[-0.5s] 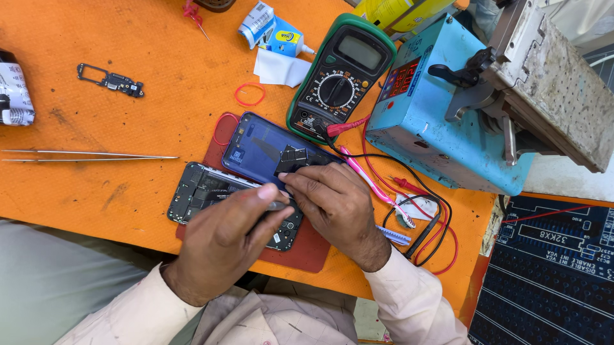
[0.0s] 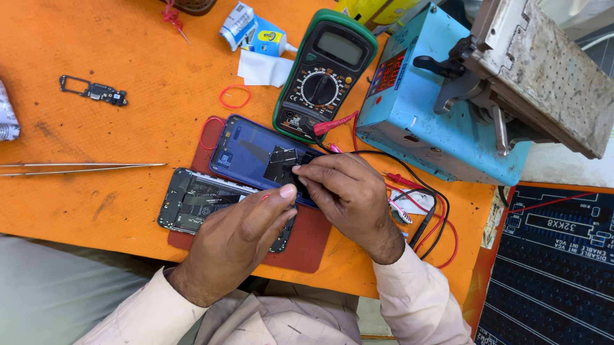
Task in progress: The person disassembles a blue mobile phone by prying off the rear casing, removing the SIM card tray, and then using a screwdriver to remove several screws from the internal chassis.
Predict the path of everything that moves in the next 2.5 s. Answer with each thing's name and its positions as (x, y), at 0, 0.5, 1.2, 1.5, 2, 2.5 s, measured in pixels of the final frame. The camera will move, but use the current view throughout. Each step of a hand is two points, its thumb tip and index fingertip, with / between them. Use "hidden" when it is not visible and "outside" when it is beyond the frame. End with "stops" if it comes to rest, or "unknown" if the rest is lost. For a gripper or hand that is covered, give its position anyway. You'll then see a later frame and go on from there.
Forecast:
small screwdriver with red cap: (266, 198) (327, 206) (334, 196) (332, 201) (323, 195) (323, 206)
left hand: (289, 215)/(282, 191) (305, 233)/(350, 212) (309, 225)/(354, 205) (306, 227)/(355, 214) (302, 225)/(347, 206) (305, 232)/(349, 220)
right hand: (304, 180)/(300, 168) (314, 191)/(312, 175) (318, 206)/(317, 190) (318, 208)/(313, 191) stops

